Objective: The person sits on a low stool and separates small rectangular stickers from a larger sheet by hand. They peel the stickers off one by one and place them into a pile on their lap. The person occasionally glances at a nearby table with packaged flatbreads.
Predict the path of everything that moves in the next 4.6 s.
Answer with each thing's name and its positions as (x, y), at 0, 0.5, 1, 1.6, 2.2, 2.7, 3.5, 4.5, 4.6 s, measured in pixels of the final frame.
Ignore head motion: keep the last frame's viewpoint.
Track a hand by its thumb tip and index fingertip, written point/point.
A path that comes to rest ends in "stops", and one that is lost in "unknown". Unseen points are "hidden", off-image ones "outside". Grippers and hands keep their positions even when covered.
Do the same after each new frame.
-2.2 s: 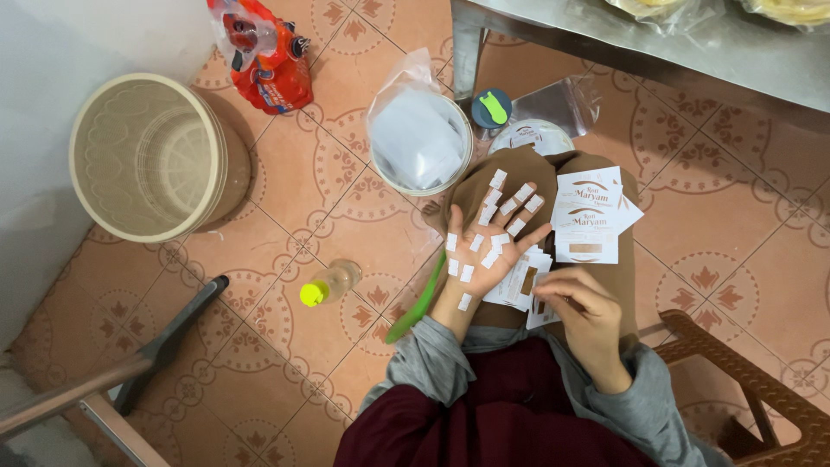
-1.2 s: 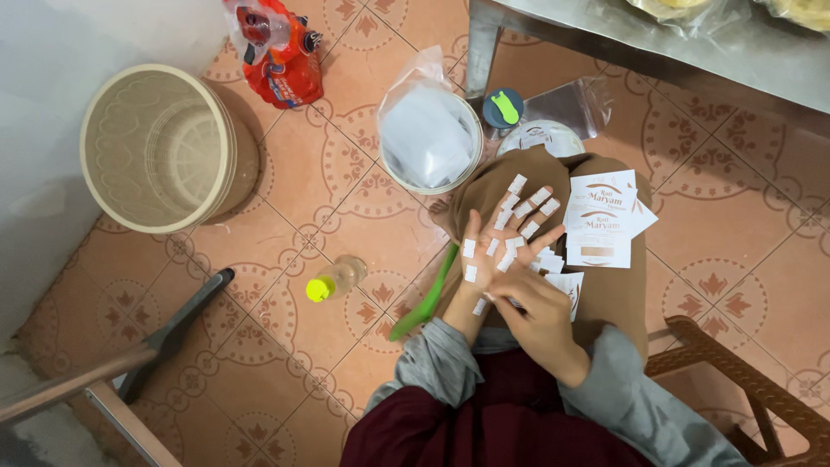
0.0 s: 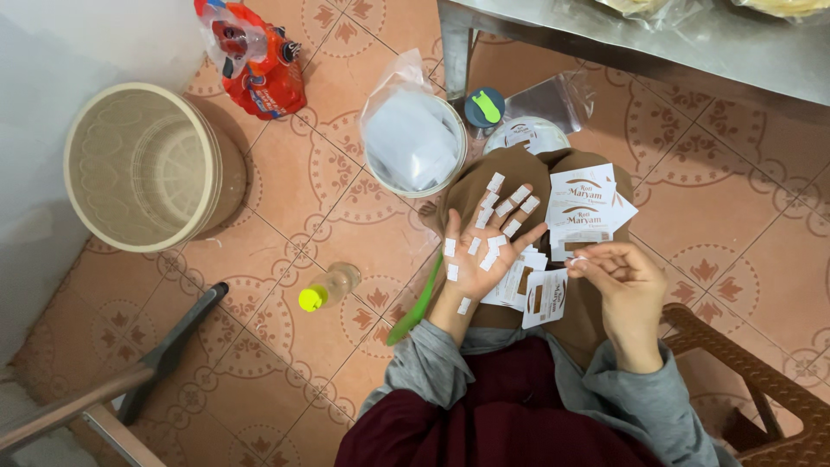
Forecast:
white printed label card: (545, 297) (545, 297) (545, 297) (545, 297) (545, 297) (545, 297) (544, 298) (536, 310) (533, 311)
small white sticker: (573, 262) (584, 259) (602, 259) hidden hidden hidden hidden hidden hidden
small white sticker: (463, 306) (465, 306) (464, 306) (464, 307) (460, 306) (497, 308) (548, 311) hidden hidden
right hand: (582, 261)/(587, 251) (592, 259)/(592, 249) (604, 258)/(606, 251) (689, 250)/(695, 242) (698, 256)/(710, 248) (469, 308)/(455, 298) (552, 309)/(551, 307) (542, 323)/(552, 276) (541, 323)/(548, 289)

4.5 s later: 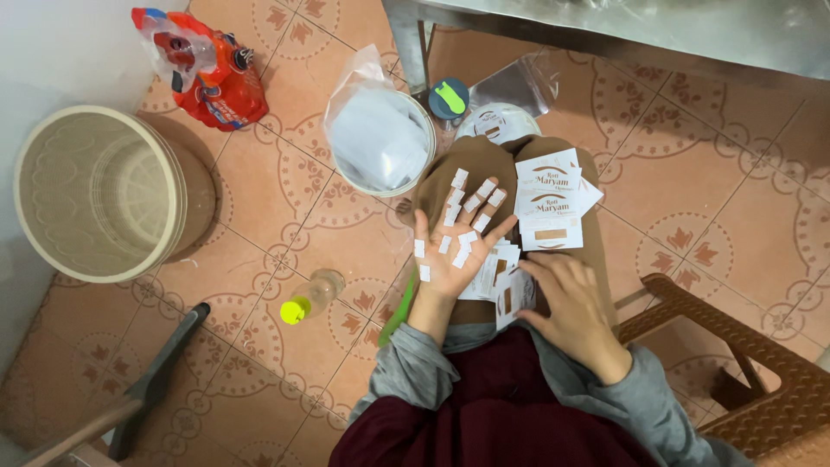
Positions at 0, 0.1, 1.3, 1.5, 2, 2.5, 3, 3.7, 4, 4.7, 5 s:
white printed label card: (514, 298) (511, 299) (564, 292) (556, 295) (568, 297) (575, 300) (602, 277) (547, 190) stops
small white sticker: (497, 197) (494, 197) (496, 196) (496, 197) (495, 198) (496, 196) (491, 195) (502, 204) (500, 189) (559, 263) (564, 285)
right hand: (523, 309)/(528, 262) (522, 309)/(525, 275) (551, 327)/(571, 265) (553, 337)/(565, 268) (577, 333)/(601, 281) (588, 312)/(613, 293) (624, 283)/(626, 276) (505, 221)/(507, 194) (505, 217)/(501, 195) (566, 270)/(563, 254) (568, 295)/(569, 281)

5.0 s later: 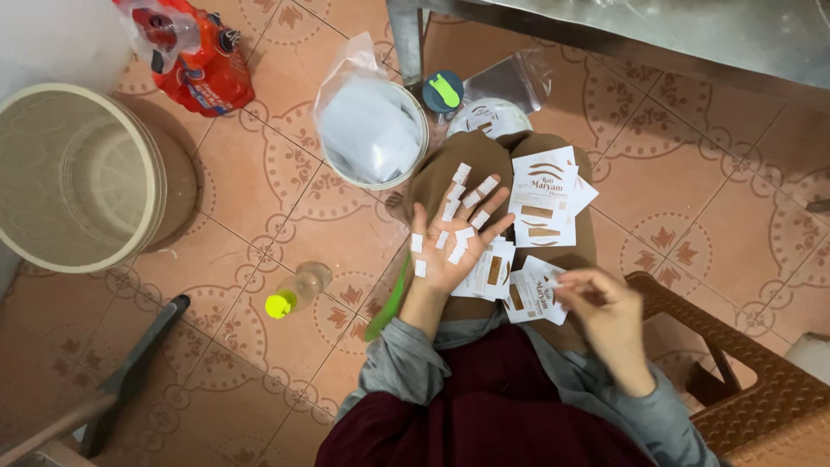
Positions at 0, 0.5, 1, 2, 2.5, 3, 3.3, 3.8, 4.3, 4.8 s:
white printed label card: (539, 288) (534, 284) (539, 281) (544, 276) (543, 270) (551, 277) (572, 251) (542, 201) stops
right hand: (557, 292)/(558, 278) (523, 310)/(545, 269) (574, 297)/(585, 278) (553, 284)/(558, 283) (541, 277)/(552, 281) (547, 283)/(575, 273) (601, 261)/(609, 249) (544, 231)/(543, 222) (467, 234)/(467, 217) (467, 258)/(453, 249)

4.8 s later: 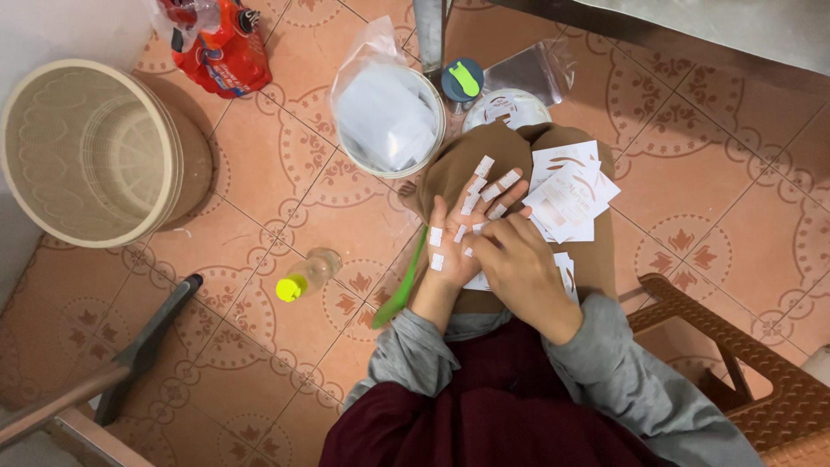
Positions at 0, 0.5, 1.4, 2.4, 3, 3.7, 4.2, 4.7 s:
white printed label card: (548, 280) (548, 280) (569, 287) (567, 297) (561, 295) (570, 304) (568, 299) (564, 294)
small white sticker: (469, 250) (572, 267) (587, 294) hidden hidden hidden hidden hidden
right hand: (483, 252)/(470, 242) (572, 268)/(572, 261) (586, 296)/(588, 290) (581, 305)/(580, 301) (578, 302)/(583, 288) (586, 309)/(588, 303) (581, 307)/(583, 306) (575, 302)/(600, 291)

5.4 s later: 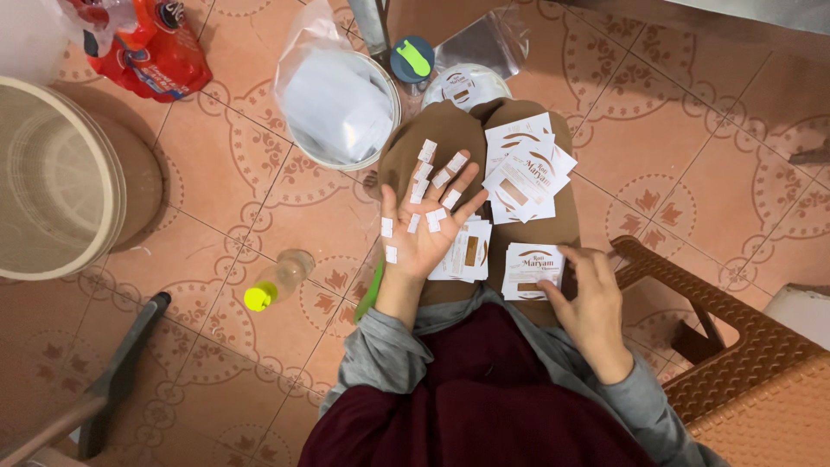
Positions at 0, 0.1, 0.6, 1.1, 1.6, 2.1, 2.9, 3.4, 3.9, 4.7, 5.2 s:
white printed label card: (533, 271) (532, 270) (529, 271) (529, 271) (536, 269) (539, 176) (527, 168) stops
small white sticker: (414, 223) (412, 222) (411, 223) (411, 224) (410, 223) (411, 223) (419, 231) (492, 248) (467, 231) hidden hidden
right hand: (542, 281)/(562, 246) (541, 282)/(561, 247) (537, 280)/(565, 249) (537, 279)/(564, 249) (549, 277)/(571, 275) (578, 156)/(570, 167) (429, 230)/(426, 223) (496, 251)/(498, 245) (466, 233)/(478, 236) (463, 229)/(478, 232) (481, 244)/(495, 212)

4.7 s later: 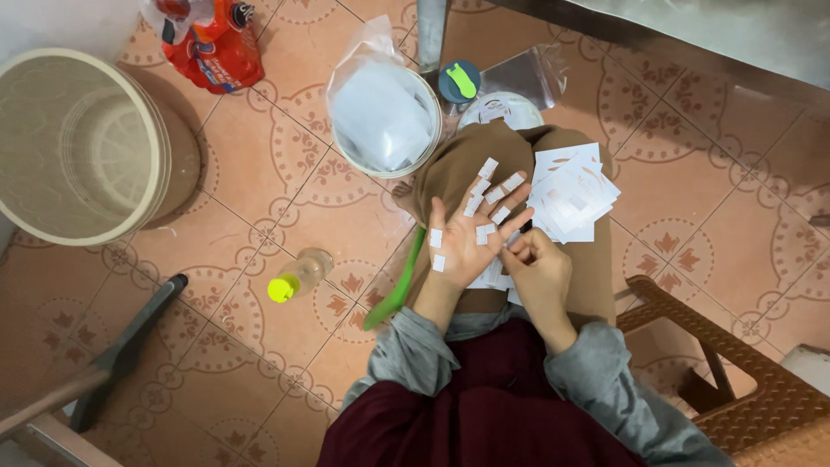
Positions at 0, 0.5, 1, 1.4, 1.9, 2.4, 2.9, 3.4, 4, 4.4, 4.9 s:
white printed label card: (498, 266) (506, 267) (505, 268) (610, 210) (574, 206) stops
white printed label card: (546, 305) (546, 305) (546, 305) (546, 305) (546, 305) (546, 305) (546, 305) (546, 305) (537, 294) (565, 301) (507, 283)
small white sticker: (438, 262) (435, 261) (425, 265) (429, 272) (433, 269) (449, 276) (536, 247) (552, 261) hidden hidden hidden
left hand: (428, 195)/(494, 164) (422, 192)/(487, 163) (408, 201)/(471, 164) (420, 213)/(481, 172) (425, 210)/(488, 172) (427, 207)/(493, 174) (410, 199)/(474, 165) (412, 198)/(480, 167) (416, 197)/(481, 168) (416, 197)/(482, 169) (405, 204)/(469, 171)
right hand: (500, 249)/(515, 253) (519, 265)/(539, 236) (517, 259)/(530, 253) (650, 208)/(649, 207) (612, 221)/(617, 217) (448, 281)/(459, 268) (535, 250)/(536, 248) (552, 264)/(559, 251) (547, 300)/(552, 296) (589, 305)/(588, 300) (517, 247)/(525, 245)

